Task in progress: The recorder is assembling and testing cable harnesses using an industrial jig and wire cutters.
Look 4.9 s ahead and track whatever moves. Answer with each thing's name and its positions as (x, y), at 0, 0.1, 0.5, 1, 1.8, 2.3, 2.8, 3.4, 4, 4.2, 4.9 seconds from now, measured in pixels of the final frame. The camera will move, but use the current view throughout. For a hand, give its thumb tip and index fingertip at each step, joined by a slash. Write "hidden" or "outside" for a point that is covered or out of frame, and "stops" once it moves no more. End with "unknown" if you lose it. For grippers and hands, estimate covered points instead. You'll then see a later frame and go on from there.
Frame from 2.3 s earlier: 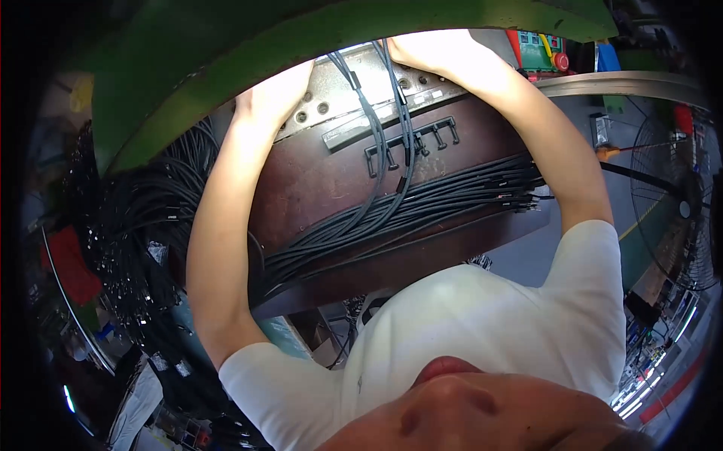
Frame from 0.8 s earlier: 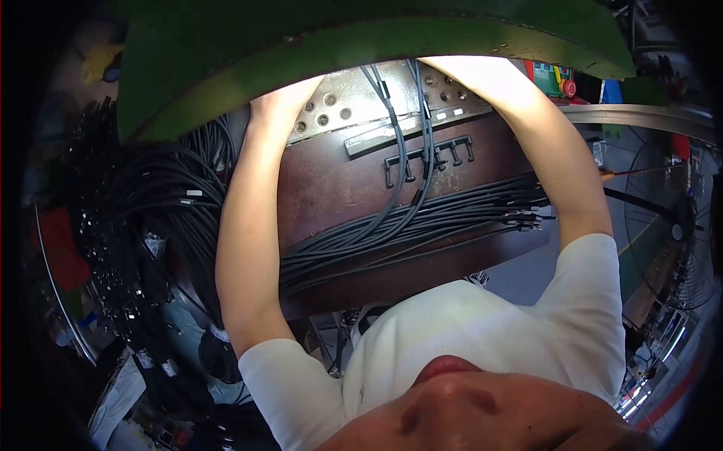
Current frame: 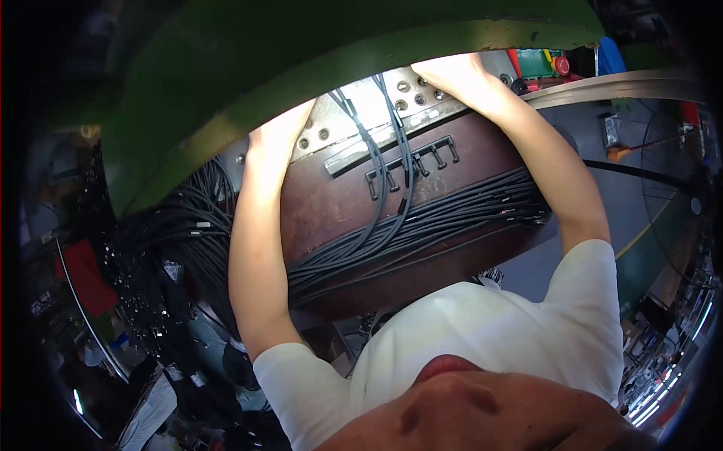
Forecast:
slotted metal jig bar: (390, 138) (390, 138) (390, 138) (390, 138) (390, 138) (390, 138) (390, 138) (390, 138) (400, 129) (405, 136) (449, 200)
black comb-shaped plastic runner: (410, 160) (410, 160) (410, 160) (410, 160) (410, 160) (410, 160) (410, 160) (455, 147) hidden hidden hidden
bunch of black cables: hidden hidden hidden hidden hidden hidden hidden hidden hidden (316, 260) (468, 261)
left hand: (338, 74)/(306, 54) (332, 76)/(302, 62) (298, 78)/(286, 73) (299, 79)/(291, 73) (350, 335)/(352, 312) (327, 293)/(319, 281) (337, 294)/(327, 284) (443, 261)/(425, 197) (314, 253)/(310, 238) (318, 267)/(317, 255) (474, 252)/(488, 257)
right hand: (413, 47)/(415, 41) (408, 48)/(411, 42) (395, 48)/(397, 42) (408, 54)/(400, 48) (584, 182)/(589, 167) (506, 223)/(504, 215) (515, 221)/(513, 212) (494, 140)/(491, 128) (408, 137)/(398, 108) (413, 140)/(400, 114) (488, 157)/(463, 145)

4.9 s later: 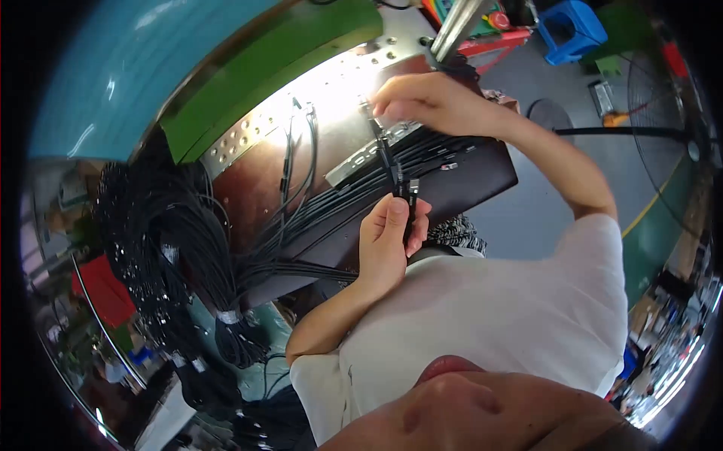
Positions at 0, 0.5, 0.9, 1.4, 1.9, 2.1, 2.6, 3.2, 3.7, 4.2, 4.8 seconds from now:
bunch of black cables: (297, 169) (297, 169) (297, 169) (297, 169) (297, 169) (297, 169) (297, 169) (297, 169) (297, 169) (317, 135) (317, 131)
bunch of black cables: (403, 209) (373, 209) (366, 223) (309, 245) (362, 230) (363, 240) (365, 233) (394, 216) (406, 204) (402, 216) (402, 216)
left hand: (406, 198)/(430, 205) (364, 186)/(389, 186) (360, 192)/(379, 197) (292, 238)/(319, 228) (362, 209)/(392, 217) (364, 223)/(385, 210) (360, 201)/(391, 209) (364, 190)/(386, 201) (365, 202)/(373, 198) (283, 68)/(311, 67) (270, 79)/(312, 77)
right hand: (401, 105)/(383, 102) (386, 148)/(377, 132) (388, 184)/(365, 176) (384, 146)/(375, 142) (374, 167)/(359, 160) (390, 159)/(374, 150) (393, 175)/(371, 163) (416, 147)/(405, 140) (426, 137)/(422, 128) (388, 92)/(367, 81) (299, 36)/(299, 29)

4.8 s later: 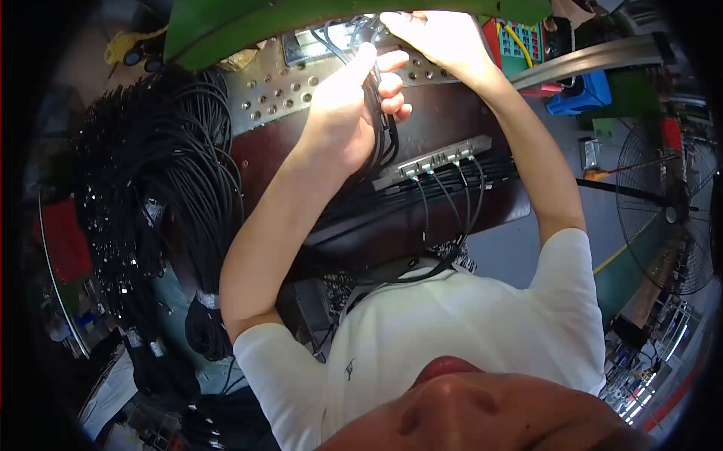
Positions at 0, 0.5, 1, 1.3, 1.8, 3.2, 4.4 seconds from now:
slotted metal jig bar: (433, 161) (433, 161) (358, 51) (332, 48) (354, 38) (350, 48) (343, 44)
slotted metal jig bar: (345, 36) (367, 100) stops
bunch of black cables: (454, 220) (454, 220) (388, 149) (365, 119) (348, 131) stops
left hand: (358, 49)/(398, 64) (89, 258)/(101, 252) (382, 111)/(416, 129) (348, 60)/(372, 75) (312, 36)/(313, 36) (329, 37)/(308, 20) (305, 59)/(291, 29)
right hand: (390, 21)/(386, 14) (418, 113)/(413, 87) (367, 57)/(352, 43) (354, 47)/(351, 32) (385, 36)/(383, 33) (404, 32)/(404, 23) (382, 31)/(391, 24)

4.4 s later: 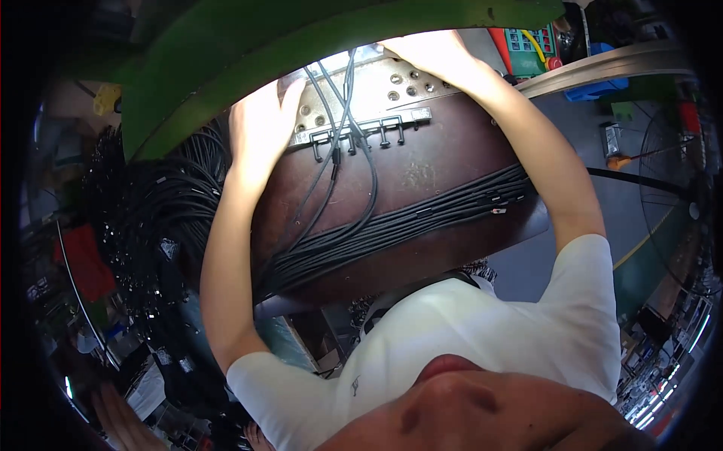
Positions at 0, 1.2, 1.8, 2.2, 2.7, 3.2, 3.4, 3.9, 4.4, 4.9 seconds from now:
left hand: (298, 84)/(279, 54) (295, 75)/(294, 82) (297, 66)/(291, 67) (300, 65)/(296, 66) (293, 76)/(288, 73) (293, 74)/(288, 69) (290, 75)/(286, 70) (286, 143)/(266, 96) (376, 312)/(380, 296) (331, 289)/(325, 278)
right hand: (380, 41)/(388, 31) (379, 39)/(383, 25) (378, 43)/(381, 27) (376, 51)/(378, 39) (359, 40)/(361, 29) (356, 46)/(352, 38) (359, 47)/(362, 31) (407, 57)/(408, 36) (412, 38)/(405, 31) (506, 236)/(508, 223)

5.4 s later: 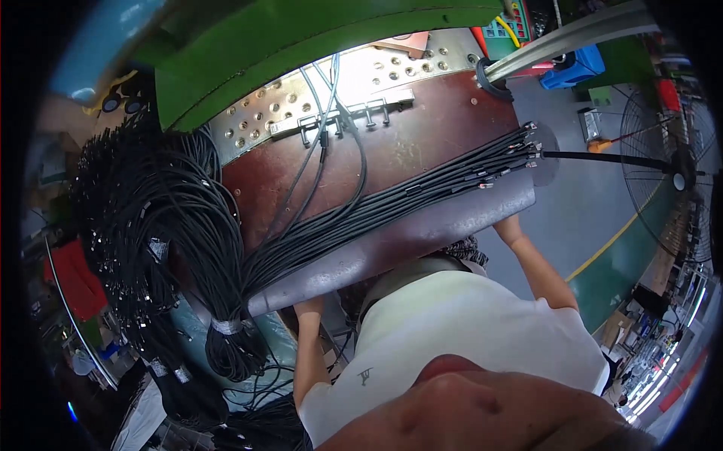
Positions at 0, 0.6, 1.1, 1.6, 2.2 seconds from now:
black comb-shaped plastic runner: (343, 118) (343, 118) (378, 107) (540, 125) hidden
left hand: (320, 282)/(313, 271) (405, 320)/(410, 275) (292, 249)/(276, 213) (301, 238)/(293, 223) (416, 188)/(402, 203)
right hand: (486, 206)/(484, 197) (511, 124)/(510, 100) (409, 106)/(409, 83) (550, 141)/(556, 131) (483, 167)/(487, 154)

